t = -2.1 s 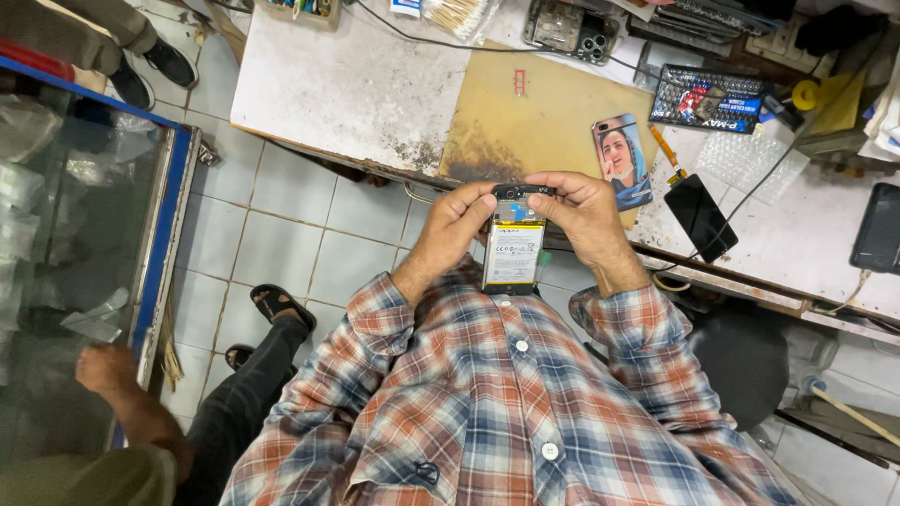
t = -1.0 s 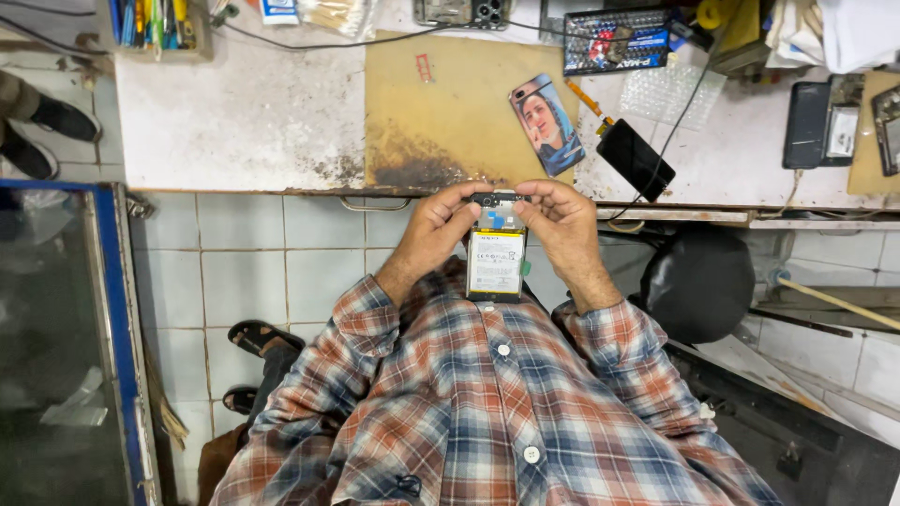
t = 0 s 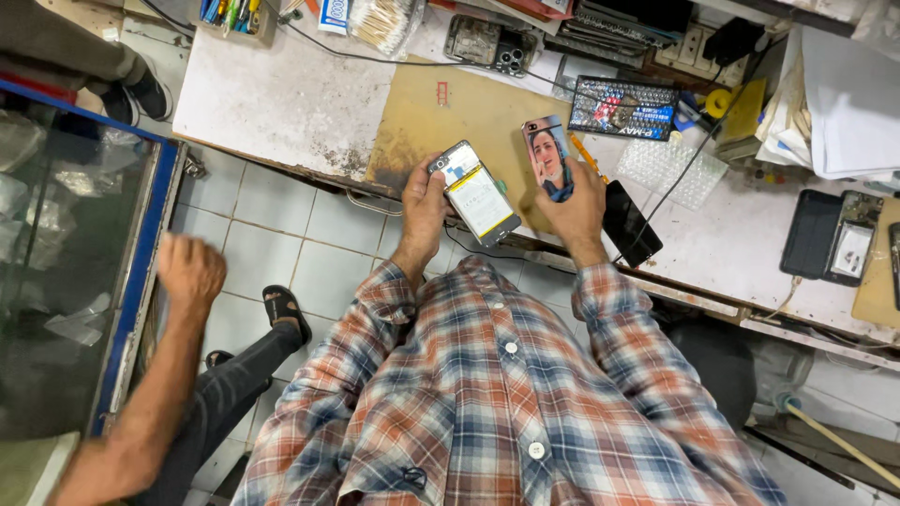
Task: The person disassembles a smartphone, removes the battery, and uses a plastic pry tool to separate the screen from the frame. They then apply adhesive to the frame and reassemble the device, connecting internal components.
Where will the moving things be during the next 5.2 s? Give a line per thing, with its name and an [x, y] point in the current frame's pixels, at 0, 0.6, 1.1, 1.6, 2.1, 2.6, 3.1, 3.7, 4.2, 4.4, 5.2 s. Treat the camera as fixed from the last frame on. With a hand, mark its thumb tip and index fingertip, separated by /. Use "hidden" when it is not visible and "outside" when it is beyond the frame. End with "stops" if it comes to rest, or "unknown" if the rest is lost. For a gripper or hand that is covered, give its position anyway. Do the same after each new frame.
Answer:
smartphone: [474, 194] [478, 184] [495, 193] [489, 193] [486, 182] [501, 217] [499, 215] [493, 183] [492, 172] [498, 175] [508, 191]
phone back cover with portrait: [548, 157] [469, 189] [487, 201] [470, 204] [461, 196] [484, 223] [489, 218] [485, 192] [486, 184] [495, 186] [518, 192]
left hand: [440, 172]/[444, 154] [449, 169]/[455, 151] [462, 173]/[478, 152] [471, 174]/[477, 151] [473, 162]/[475, 141] [486, 193]/[496, 168] [473, 176]/[491, 167] [456, 146]/[470, 146] [456, 134]/[469, 140] [468, 136]/[478, 140] [484, 192]/[471, 183]
right hand: [539, 193]/[565, 161] [489, 226]/[496, 183] [504, 240]/[513, 194] [501, 238]/[509, 191] [490, 234]/[499, 188] [527, 167]/[521, 162] [526, 176]/[517, 172] [534, 195]/[531, 179] [524, 228]/[525, 199] [529, 217]/[523, 204] [539, 205]/[544, 188]

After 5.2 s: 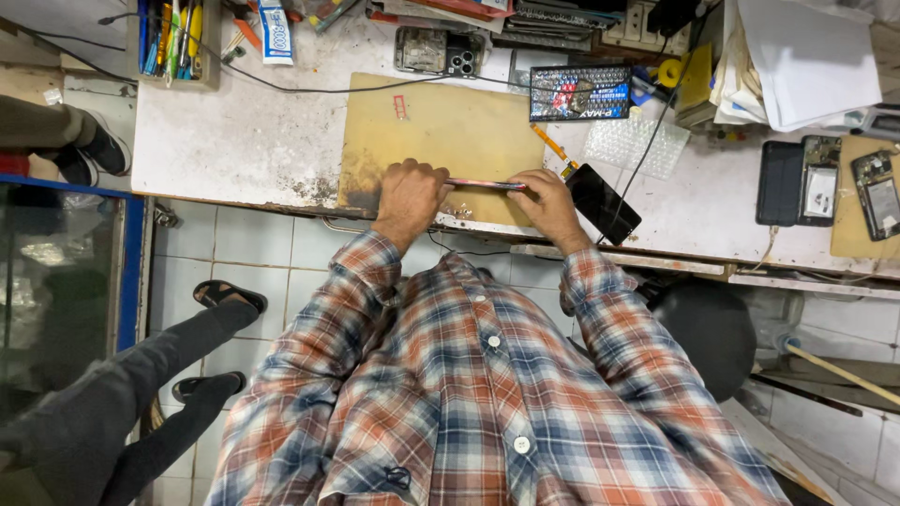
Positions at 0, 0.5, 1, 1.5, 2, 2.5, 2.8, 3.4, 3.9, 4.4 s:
smartphone: [475, 186] [486, 186] [485, 183] [460, 180] [482, 181] [492, 190] [489, 186] [466, 191] [459, 188] [429, 182]
left hand: [452, 191]/[438, 184] [472, 193]/[472, 179] [473, 189]/[471, 176] [455, 187]/[452, 169] [486, 188]/[482, 176] [477, 196]/[478, 183] [479, 193]/[480, 180] [462, 198]/[462, 184] [457, 196]/[455, 176] [419, 179]/[425, 168]
right hand: [509, 195]/[511, 178] [506, 194]/[506, 177] [507, 189]/[506, 178] [482, 185]/[478, 173] [501, 184]/[497, 165] [509, 197]/[509, 175] [503, 192]/[499, 182] [478, 195]/[474, 183] [475, 193]/[470, 178] [452, 159]/[443, 146]

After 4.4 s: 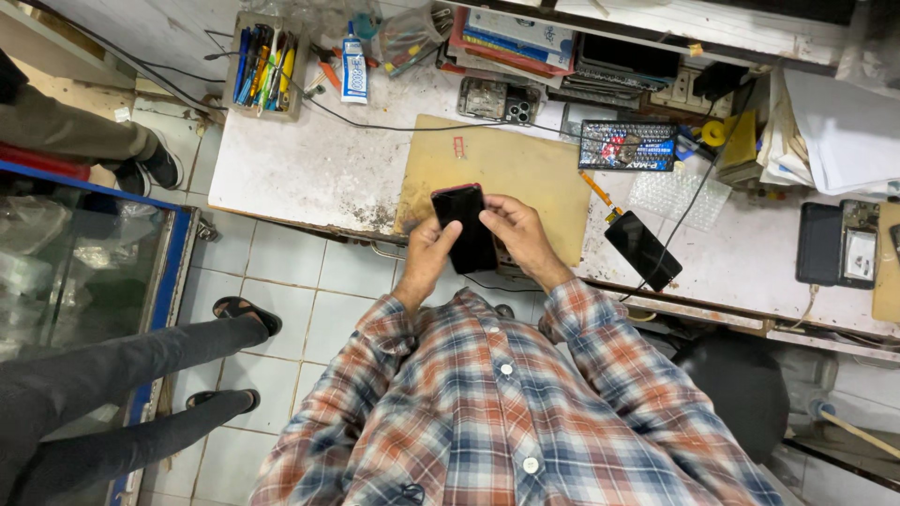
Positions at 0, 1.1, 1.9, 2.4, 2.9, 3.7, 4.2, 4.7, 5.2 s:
smartphone: [465, 228] [488, 226] [511, 244] [467, 240] [470, 239] [475, 245] [471, 239] [467, 242] [501, 280]
red SIM tray: [458, 146] [539, 140] [553, 196] [567, 250] [526, 266] [533, 259] [524, 247] [530, 237] [583, 304]
left hand: [457, 224]/[463, 215] [469, 237]/[472, 225] [512, 241]/[520, 229] [458, 239]/[470, 238] [466, 242]/[472, 228] [475, 242]/[465, 224] [476, 238]/[464, 224] [471, 235]/[458, 221] [506, 278]/[490, 260]
right hand: [489, 209]/[482, 197] [535, 140]/[540, 134] [520, 175]/[521, 169] [579, 235]/[583, 222] [525, 269]/[530, 255] [529, 261]/[537, 252] [528, 256]/[539, 251] [520, 256]/[532, 242] [554, 297]/[566, 282]

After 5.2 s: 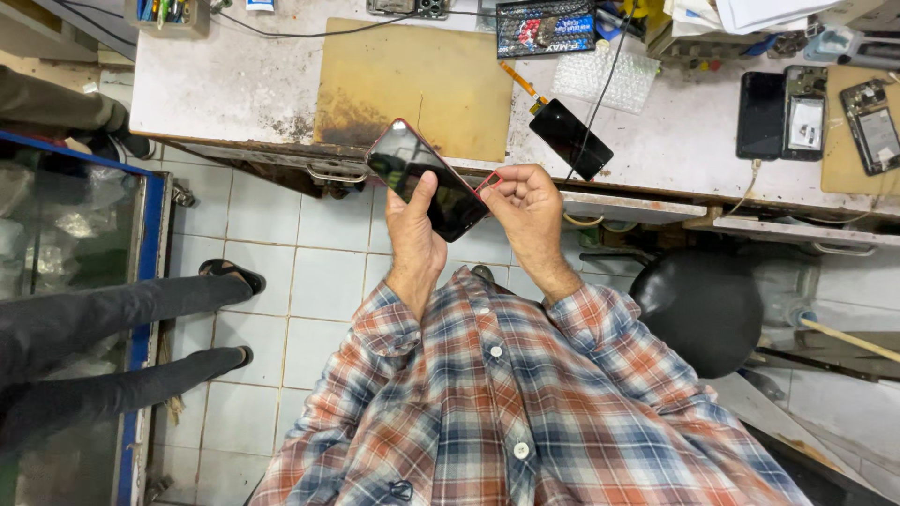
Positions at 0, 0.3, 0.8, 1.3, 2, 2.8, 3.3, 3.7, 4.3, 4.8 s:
smartphone: [427, 180] [463, 210] [453, 186] [366, 120] [383, 111] [408, 125] [406, 127] [396, 126] [408, 128] [406, 128]
red SIM tray: [487, 181] [518, 227] [516, 214] [433, 138] [446, 104] [435, 105] [434, 110] [437, 108] hidden hidden
left hand: [430, 176]/[415, 160] [460, 210]/[453, 186] [463, 197]/[447, 163] [382, 124]/[359, 96] [389, 126]/[385, 102] [410, 128]/[411, 116] [412, 129]/[415, 117] [413, 130]/[415, 121] [419, 132]/[415, 127] [419, 133]/[414, 132]
right hand: [486, 193]/[498, 176] [521, 238]/[533, 218] [511, 223]/[525, 199] [429, 149]/[443, 121] [431, 134]/[433, 114] [429, 130]/[428, 117] [425, 130]/[425, 117] [437, 115]/[439, 91] [425, 119]/[423, 107] [424, 121]/[421, 112]

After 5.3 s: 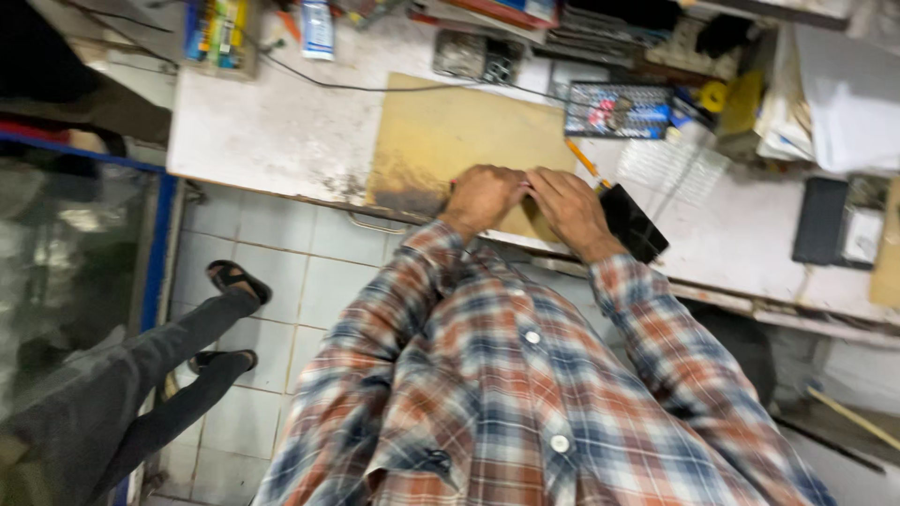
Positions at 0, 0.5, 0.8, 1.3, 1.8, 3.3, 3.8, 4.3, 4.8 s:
smartphone: [517, 186] [527, 182] [497, 145] [439, 193] [484, 203] [236, 134] [236, 127] [265, 121] [286, 113]
blue and white glue tube: [316, 28] [316, 28] [316, 28] [316, 28] [316, 28] [321, 40] [326, 20] [327, 25] outside
left hand: [528, 190]/[519, 186] [515, 192]/[511, 154] [458, 193]/[435, 160] [435, 199]/[439, 187] [482, 205]/[486, 193] [231, 139]/[235, 124] [230, 132]/[235, 118] [253, 127]/[266, 117] [272, 124]/[289, 130]
right hand: [533, 195]/[532, 172] [550, 187]/[551, 170] [519, 192]/[516, 174] [509, 226]/[494, 217] [515, 242]/[508, 227] [378, 27]/[344, 1] [387, 58]/[389, 41] [406, 83]/[396, 53] [383, 75]/[378, 57]

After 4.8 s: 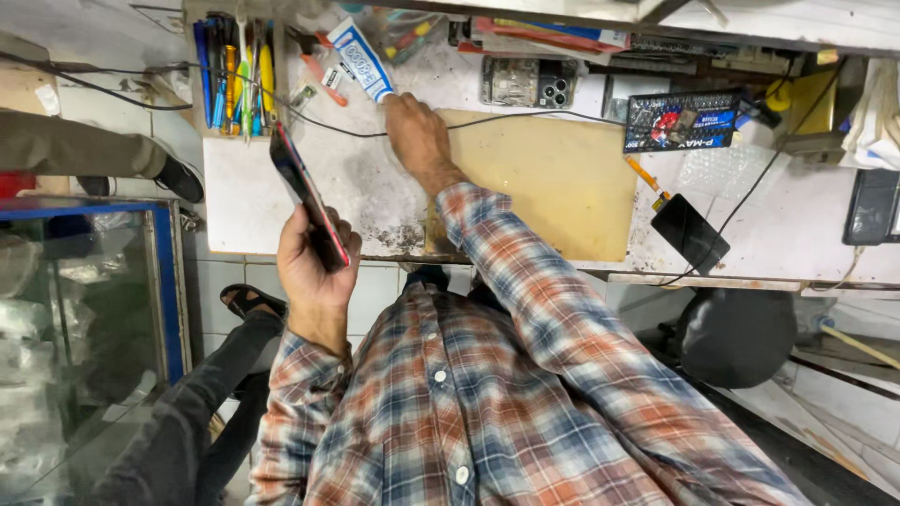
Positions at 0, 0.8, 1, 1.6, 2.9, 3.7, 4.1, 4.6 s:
smartphone: [308, 197] [442, 207] [489, 215] [547, 238] [557, 232] [562, 227] [546, 243] [523, 259]
blue and white glue tube: [360, 59] [391, 139] stops
blue glue cap with pin: hidden [584, 255] [613, 254] [599, 272] [595, 265] [592, 262] [569, 269] [560, 281]
left hand: [294, 212]/[314, 216] [427, 214]/[440, 221] [479, 227]/[489, 226] [550, 252]/[551, 226] [568, 246]/[563, 227] [576, 245]/[568, 223] [556, 257]/[550, 236] [531, 271]/[525, 253]
right hand: [394, 115]/[388, 97] [580, 260]/[579, 242] [608, 259]/[606, 246] [600, 281]/[598, 268] [611, 274]/[607, 264] [605, 266]/[600, 261] [574, 278]/[573, 269] [542, 287]/[542, 275]

